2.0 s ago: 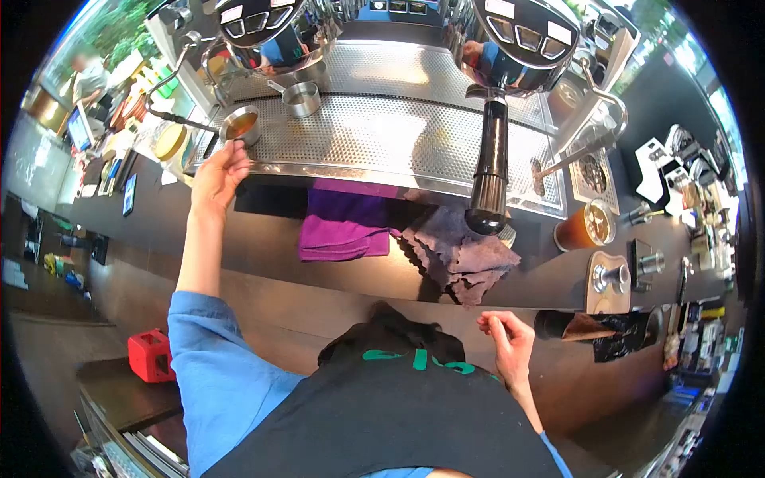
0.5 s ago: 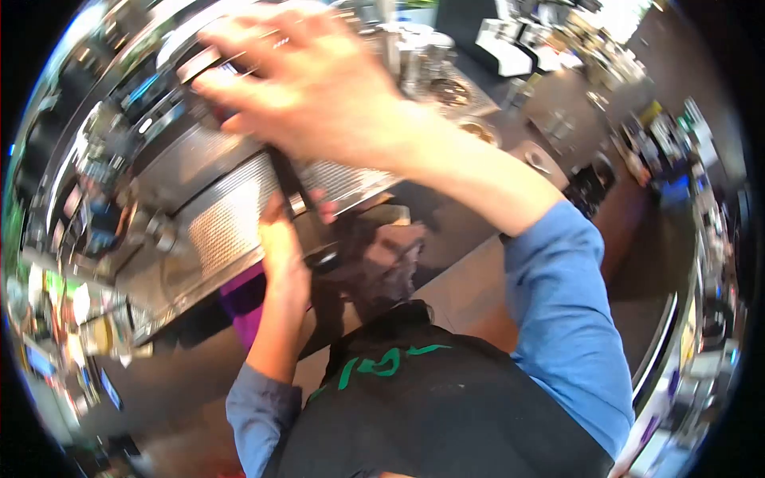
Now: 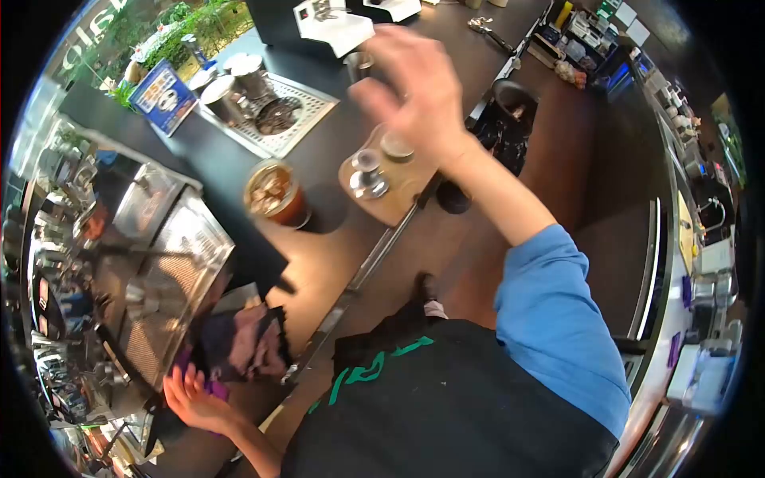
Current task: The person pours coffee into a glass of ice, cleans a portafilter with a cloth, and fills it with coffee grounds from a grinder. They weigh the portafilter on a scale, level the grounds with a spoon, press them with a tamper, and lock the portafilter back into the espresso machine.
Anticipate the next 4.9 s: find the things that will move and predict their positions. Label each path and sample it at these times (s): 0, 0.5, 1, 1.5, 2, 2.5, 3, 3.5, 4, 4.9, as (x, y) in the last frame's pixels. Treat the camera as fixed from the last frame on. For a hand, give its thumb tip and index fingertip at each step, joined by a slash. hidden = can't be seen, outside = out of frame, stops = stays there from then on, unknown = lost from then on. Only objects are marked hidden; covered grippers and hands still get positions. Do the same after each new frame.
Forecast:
steel dosing cup: (360, 66) (412, 81) outside outside stops
left hand: (171, 381)/(167, 374) (366, 241)/(363, 239) (389, 111)/(386, 113) (438, 90)/(433, 94) (442, 67)/(436, 70) (432, 69)/(430, 75) (429, 71)/(426, 74) (434, 115)/(435, 122) (455, 118)/(453, 123) (495, 175)/(497, 187)
right hand: (367, 86)/(366, 42) (412, 95)/(421, 61) outside outside outside outside outside outside outside outside

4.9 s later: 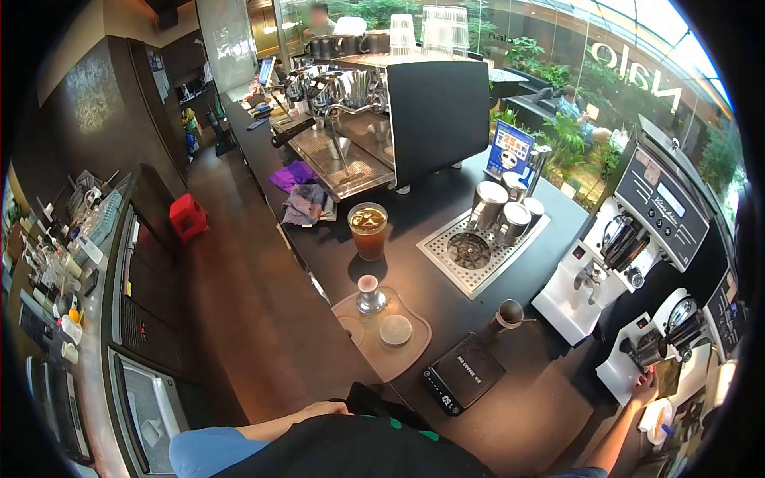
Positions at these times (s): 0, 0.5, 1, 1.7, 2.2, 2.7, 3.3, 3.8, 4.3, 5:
left hand: (351, 420)/(344, 422) (296, 373)/(296, 372) (269, 329)/(271, 337) (232, 340)/(211, 330) (178, 334)/(167, 337) (185, 281)/(183, 278) (208, 208)/(208, 206) (222, 159)/(221, 154) (233, 149)/(235, 142) (260, 148)/(259, 142)
right hand: (652, 373)/(652, 369) (584, 436)/(588, 435) (583, 447)/(581, 451) (203, 265)/(217, 214) (189, 108)/(212, 87) (158, 175)/(161, 172) (218, 147)/(218, 150) (222, 127)/(222, 129) (225, 130)/(225, 131) (268, 146)/(267, 150)

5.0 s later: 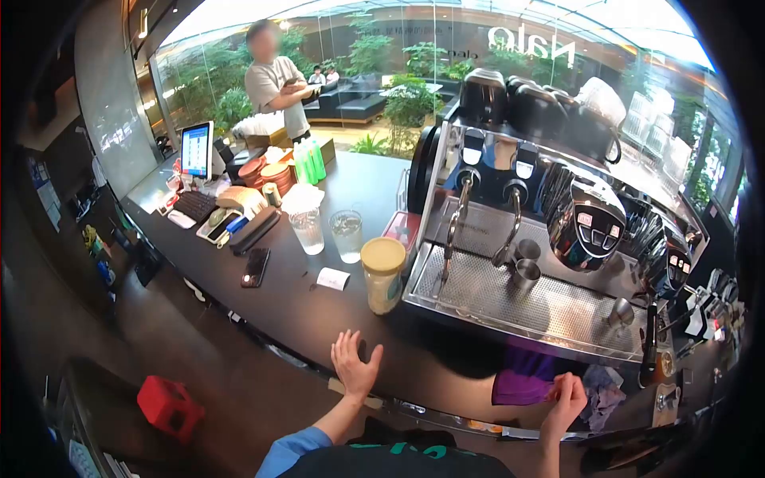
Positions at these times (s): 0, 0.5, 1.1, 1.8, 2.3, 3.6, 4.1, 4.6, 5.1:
left hand: (381, 349)/(358, 333) (373, 342)/(359, 334) (371, 344)/(356, 338) (373, 345)/(361, 341) (374, 341)/(362, 339) (218, 232)/(216, 226) (114, 144)/(127, 161) (131, 130)/(138, 141) (124, 131)/(129, 147)
right hand: (570, 375)/(560, 381) (624, 353)/(619, 350) (621, 336)/(616, 332) (625, 336)/(620, 331) (624, 334)/(618, 330) (569, 390)/(561, 385) (482, 401)/(480, 399) stops

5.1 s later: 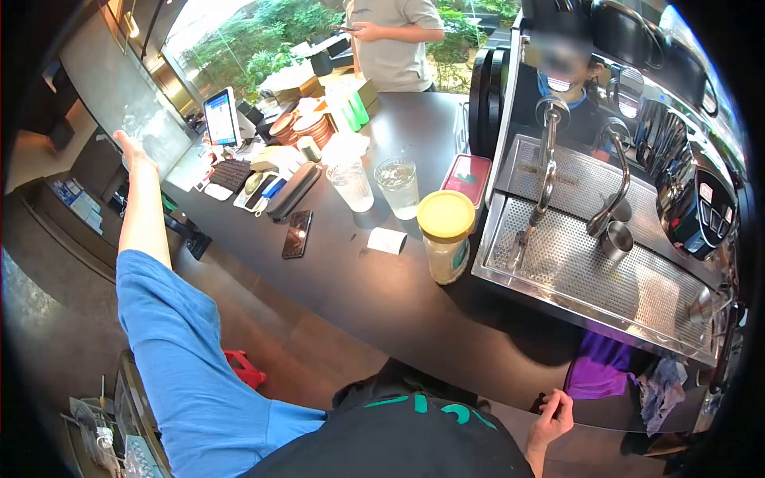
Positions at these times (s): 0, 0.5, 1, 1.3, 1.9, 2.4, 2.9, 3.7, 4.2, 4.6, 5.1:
left hand: (113, 132)/(129, 143) (116, 129)/(133, 146) (336, 190)/(366, 209) outside outside (586, 453)/(603, 409) (611, 412)/(604, 390) (603, 391)/(600, 386) (607, 409)/(611, 399) (614, 406)/(621, 396) (587, 401)/(593, 388)
right hand: (558, 394)/(554, 392) (558, 393)/(554, 391) (558, 393)/(554, 391) (558, 395)/(554, 393) (545, 431)/(544, 429) unknown

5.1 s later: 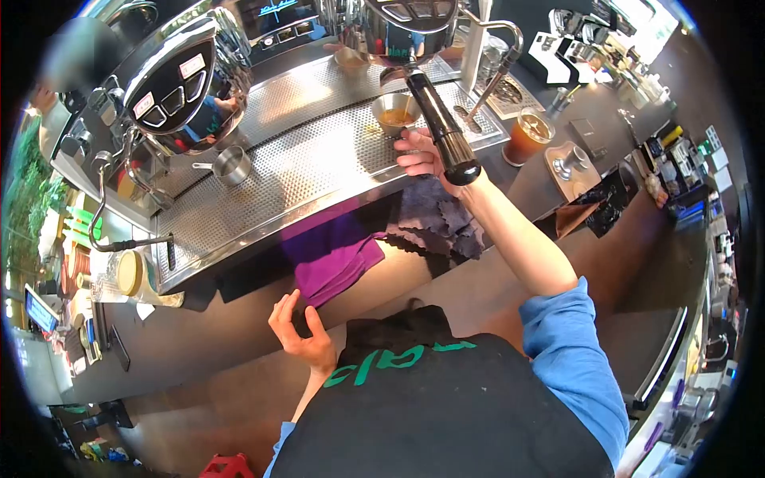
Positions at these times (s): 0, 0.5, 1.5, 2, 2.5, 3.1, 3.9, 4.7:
small steel espresso cup with handle: (396, 114) (394, 103) (398, 90) (400, 91) (401, 88) (409, 82) (398, 88) (394, 89)
left hand: (307, 308)/(295, 296) (312, 308)/(298, 296) (302, 327)/(283, 324) (294, 334)/(276, 332) (293, 333)/(275, 331) (287, 336)/(276, 332) (292, 334)/(279, 328) (286, 338)/(274, 331)
right hand: (415, 132)/(403, 134) (422, 127)/(408, 122) (445, 102)/(426, 97) (443, 107)/(425, 97) (441, 104)/(428, 97) (453, 95)/(444, 96) (438, 103)/(424, 98) (432, 104)/(414, 102)

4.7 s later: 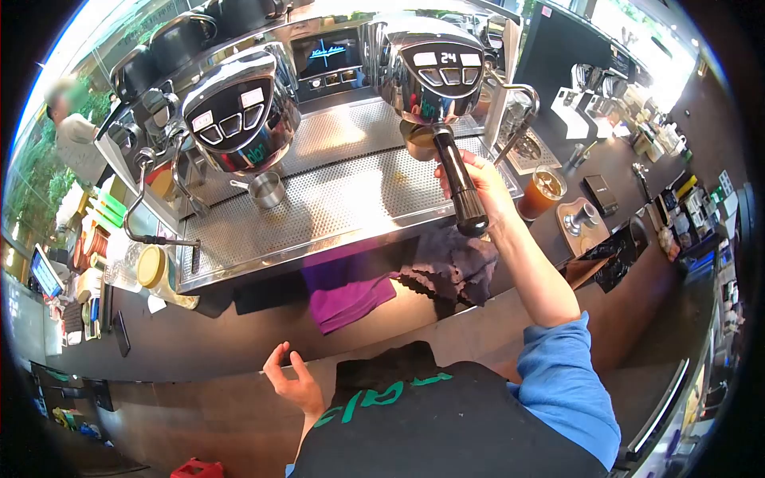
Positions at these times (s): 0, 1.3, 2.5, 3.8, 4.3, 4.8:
small steel espresso cup with handle: (422, 142) (424, 145) (428, 150) (101, 267) (115, 237) (121, 240)
left hand: (293, 355)/(283, 347) (287, 358)/(277, 349) (276, 362)/(269, 355) (139, 359)/(135, 354) (133, 358)/(129, 353) (136, 352)/(132, 347)
right hand: (454, 160)/(439, 156) (469, 157)/(460, 152) (472, 156)/(458, 156) (109, 274)/(112, 275) (122, 239)/(124, 242) (126, 243)/(130, 248)

